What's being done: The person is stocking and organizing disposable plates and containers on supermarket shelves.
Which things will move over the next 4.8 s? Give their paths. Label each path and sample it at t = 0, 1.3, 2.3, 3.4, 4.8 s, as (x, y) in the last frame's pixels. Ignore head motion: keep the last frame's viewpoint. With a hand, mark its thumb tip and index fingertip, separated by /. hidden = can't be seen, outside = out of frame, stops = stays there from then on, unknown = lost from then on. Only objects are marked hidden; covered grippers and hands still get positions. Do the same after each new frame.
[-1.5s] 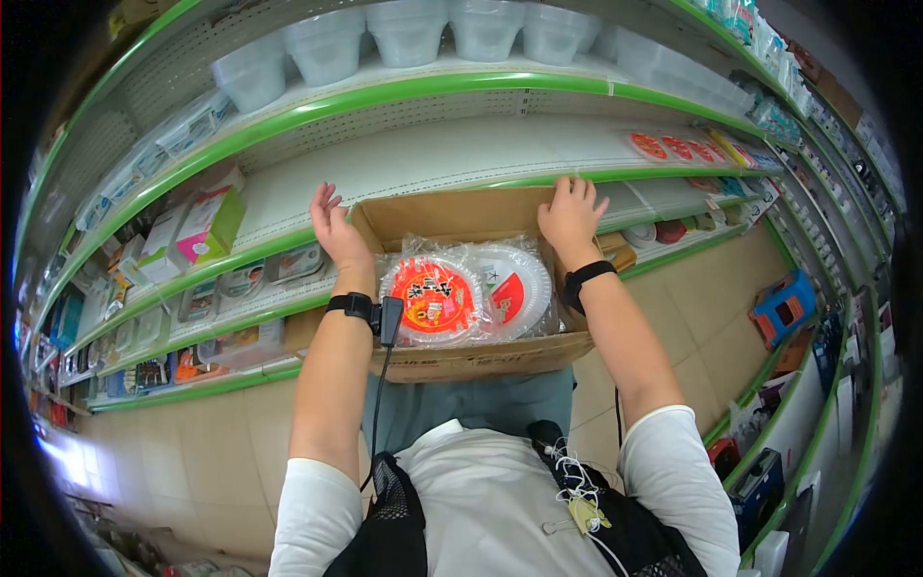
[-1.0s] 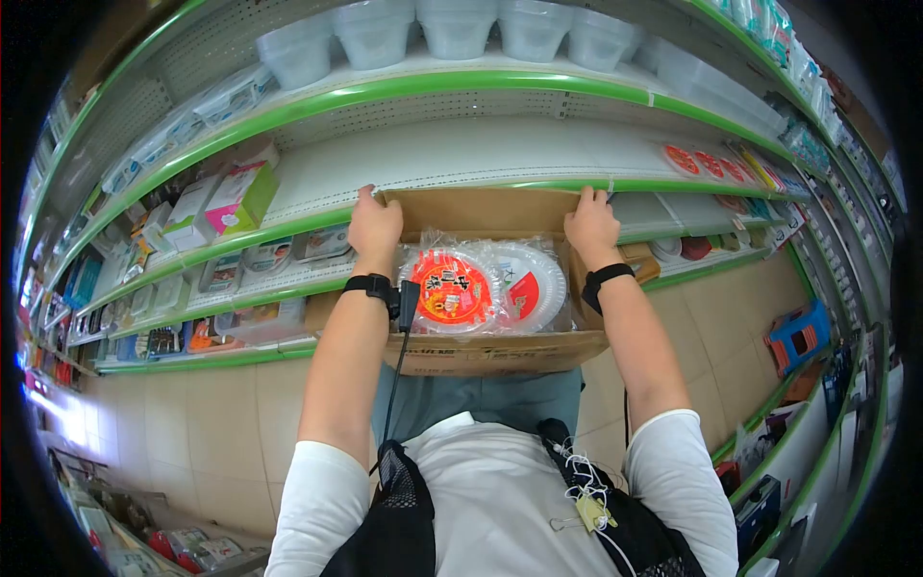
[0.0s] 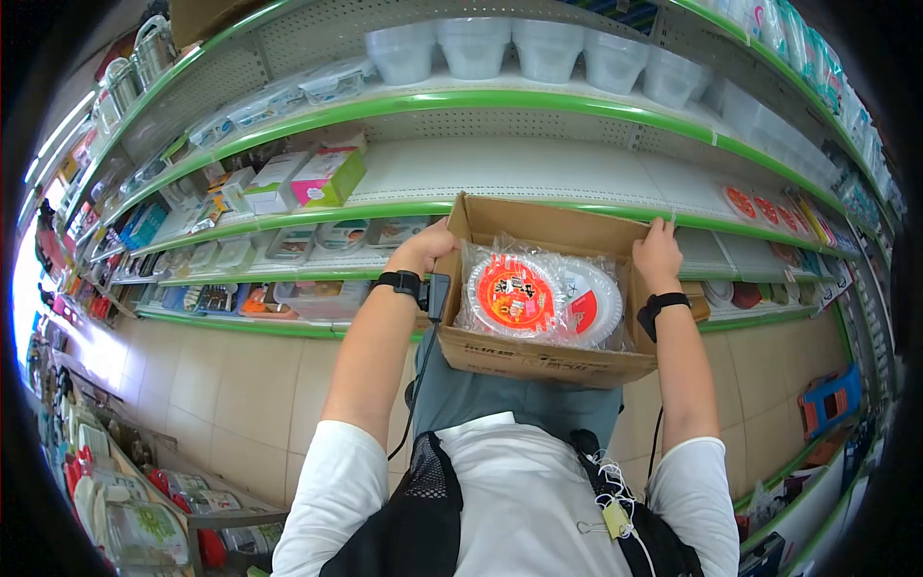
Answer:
open cardboard box: (548, 291) (541, 291) (726, 362) (737, 336) (562, 488)
left hand: (464, 244)/(469, 220) (446, 252)/(457, 234) (697, 286)/(699, 274) (719, 351)/(704, 334) (578, 538)/(565, 529)
right hand: (646, 242)/(657, 226) (639, 252)/(646, 256) (806, 383)/(807, 383) (786, 301)/(780, 295) (705, 349)/(694, 346)

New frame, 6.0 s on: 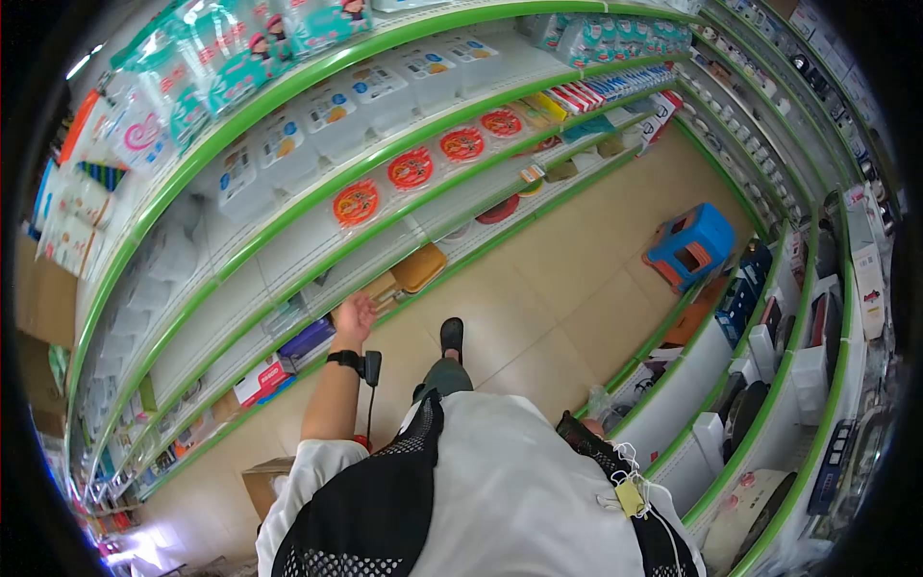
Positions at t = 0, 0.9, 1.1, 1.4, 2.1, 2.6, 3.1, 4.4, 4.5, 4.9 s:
red-label plate pack: (356, 203) (358, 215) (352, 218) (366, 206) (415, 168) (426, 184) (415, 183) (408, 228) (411, 233) (415, 294)
red-label plate pack: (500, 123) (500, 123) (500, 123) (500, 123) (506, 136) (509, 139) (503, 143) (462, 151) (461, 156) (454, 156)
left hand: (358, 293)/(362, 293) (348, 230)/(342, 240) (335, 231)/(333, 232) (350, 225)/(344, 232) (401, 180)/(392, 189) (397, 183)/(386, 185) (397, 190)/(385, 199) (417, 258)/(412, 260) (420, 263)/(415, 267) (434, 323)/(424, 326)
right hand: (573, 428)/(577, 428) (591, 210)/(584, 209) (576, 184)/(569, 184) (545, 137)/(542, 138) (505, 119)/(509, 122) (507, 128)/(510, 130) (502, 123)/(506, 124) (464, 119)/(468, 120) (454, 131)/(457, 131) (466, 144)/(468, 145)

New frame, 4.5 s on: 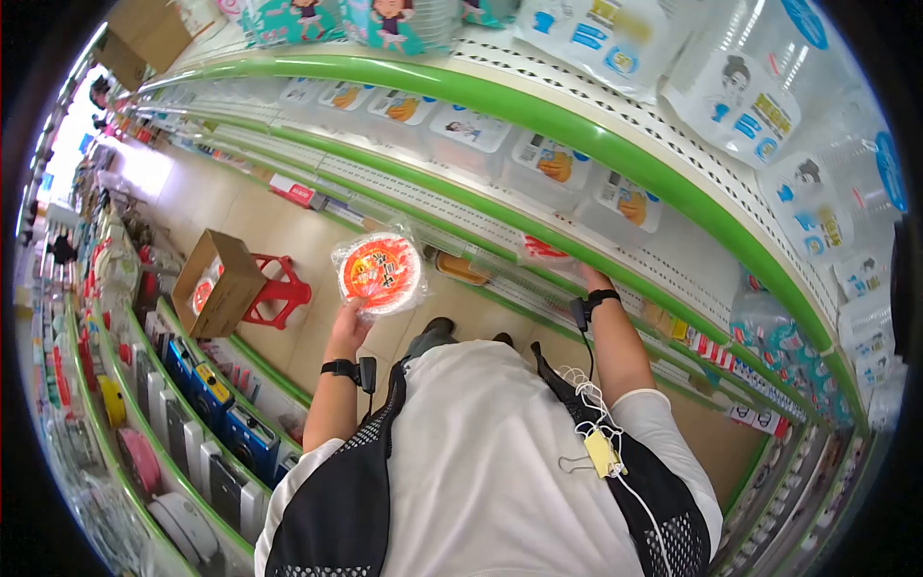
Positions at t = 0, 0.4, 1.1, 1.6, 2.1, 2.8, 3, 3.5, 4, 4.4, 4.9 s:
red-label plate pack: (379, 271) (336, 309) (239, 377) (207, 374) (181, 342) (175, 294) (182, 288) (190, 300) (193, 301) (184, 304) (168, 261)
red-label plate pack: (547, 250) (544, 241) (344, 291) hidden hidden hidden hidden hidden hidden hidden hidden
left hand: (364, 296)/(365, 290) (326, 337)/(326, 328) (242, 400)/(242, 391) (208, 405)/(212, 395) (169, 373)/(179, 357) (168, 312)/(177, 310) (175, 302)/(182, 300) (186, 312)/(181, 316) (185, 313)/(182, 315) (176, 312)/(174, 315) (160, 275)/(164, 266)
right hand: (572, 223)/(575, 226) (568, 245)/(568, 248) (376, 306)/(374, 299) (214, 361)/(220, 351) (197, 330)/(201, 323) (218, 238)/(226, 242) (261, 225)/(267, 233) (279, 299)/(287, 301) (255, 272)/(261, 278) (263, 282)/(267, 287) (204, 245)/(210, 247)

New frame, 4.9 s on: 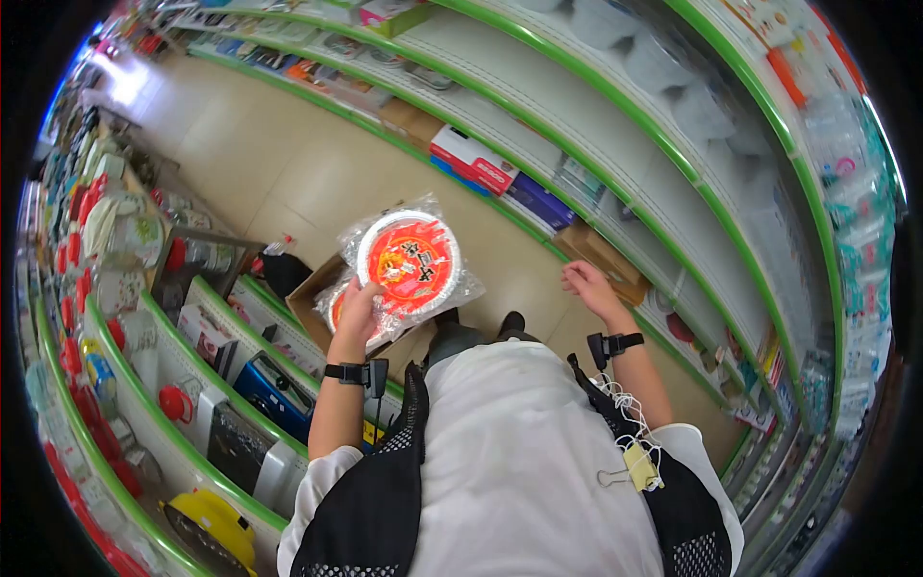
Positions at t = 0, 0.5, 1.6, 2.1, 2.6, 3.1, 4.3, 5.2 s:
red-label plate pack: (408, 261) (600, 332) (694, 419) (560, 353) (361, 312) stops
left hand: (382, 288)/(378, 265) (566, 329)/(565, 307) (682, 407)/(684, 394) (534, 362)/(541, 342) (351, 322)/(355, 316) (350, 325)/(325, 330) (355, 341)/(350, 343) (350, 336)/(352, 323)
right hand: (568, 271)/(564, 272) (611, 346)/(623, 344) (677, 434)/(673, 429) (639, 397)/(636, 397) (578, 371)/(576, 371) (571, 375)/(571, 381) (554, 359)/(552, 363) (559, 364)/(557, 366)

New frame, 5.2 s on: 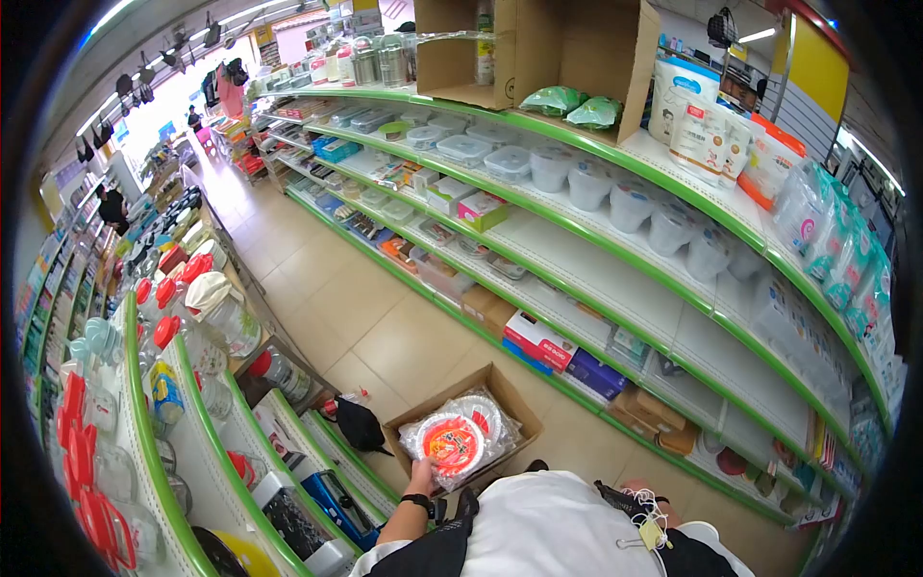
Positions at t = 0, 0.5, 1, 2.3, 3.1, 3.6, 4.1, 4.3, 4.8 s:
red-label plate pack: (450, 444) (497, 408) (605, 365) (591, 348) (537, 239) (525, 222) stops
red-label plate pack: hidden hidden hidden hidden hidden hidden (501, 364) (524, 318) (574, 246)
red-label plate pack: hidden hidden hidden (534, 385) (490, 404) (497, 393) (476, 385) (489, 379) (476, 388)
left hand: (436, 463)/(437, 455) (476, 432)/(478, 413) (576, 376)/(579, 359) (520, 399)/(519, 397) (487, 426)/(486, 425) (493, 414)/(489, 418) (489, 395)/(482, 398) (486, 395)/(476, 394) (481, 403)/(470, 403)
right hand: (619, 491)/(618, 494) (608, 412)/(607, 414) (641, 381)/(645, 385) (614, 343)/(607, 346) (552, 241)/(549, 245) (535, 243)/(535, 246) (529, 342)/(525, 342) (552, 306)/(547, 305) (584, 254)/(581, 258)

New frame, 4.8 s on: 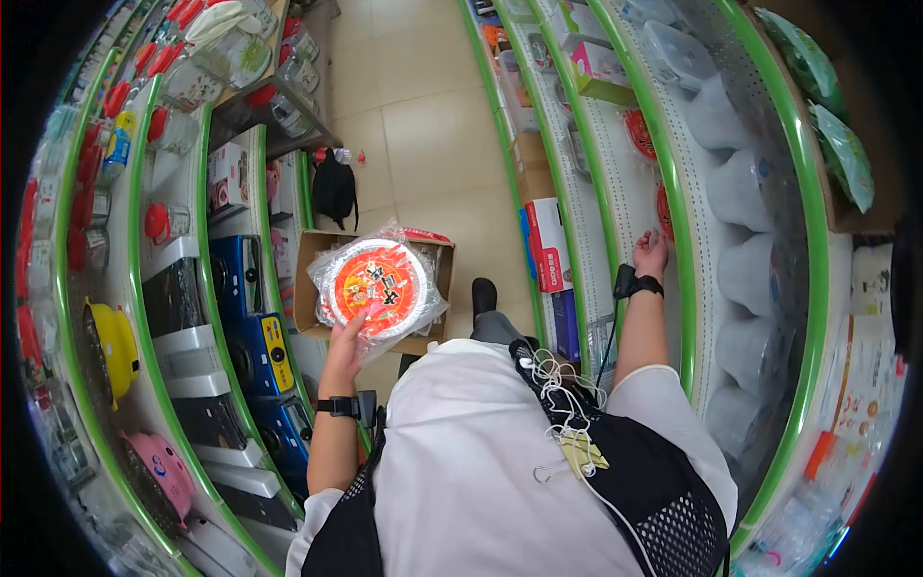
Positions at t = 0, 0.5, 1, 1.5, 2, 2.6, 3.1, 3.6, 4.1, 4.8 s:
red-label plate pack: (376, 288) (383, 294) (410, 284) (626, 238) (665, 263) stops
red-label foil plate pack: (348, 289) (348, 289) (348, 289) (348, 289) (348, 289) (348, 289) (354, 296) (360, 298) (382, 324) (527, 320)
wrapped white plate pack: hidden hidden hidden (400, 283) (400, 283) (400, 283) (400, 283) (395, 281) (385, 277) (479, 286)
left hand: (364, 313)/(363, 297) (370, 321)/(368, 307) (384, 311)/(387, 290) (364, 308)/(378, 294) (353, 320)/(362, 312) (333, 318)/(332, 311) (339, 297)/(318, 293) (337, 304)/(331, 294) (352, 332)/(352, 298) (454, 299)/(468, 293)
right hand: (664, 233)/(659, 231) (661, 229)/(671, 244) (469, 289)/(463, 285) (629, 276)/(621, 277) (670, 287)/(658, 293) (669, 283)/(675, 278) (591, 373)/(606, 360) (567, 361)/(581, 350) (411, 323)/(425, 301) (572, 315)/(570, 311)

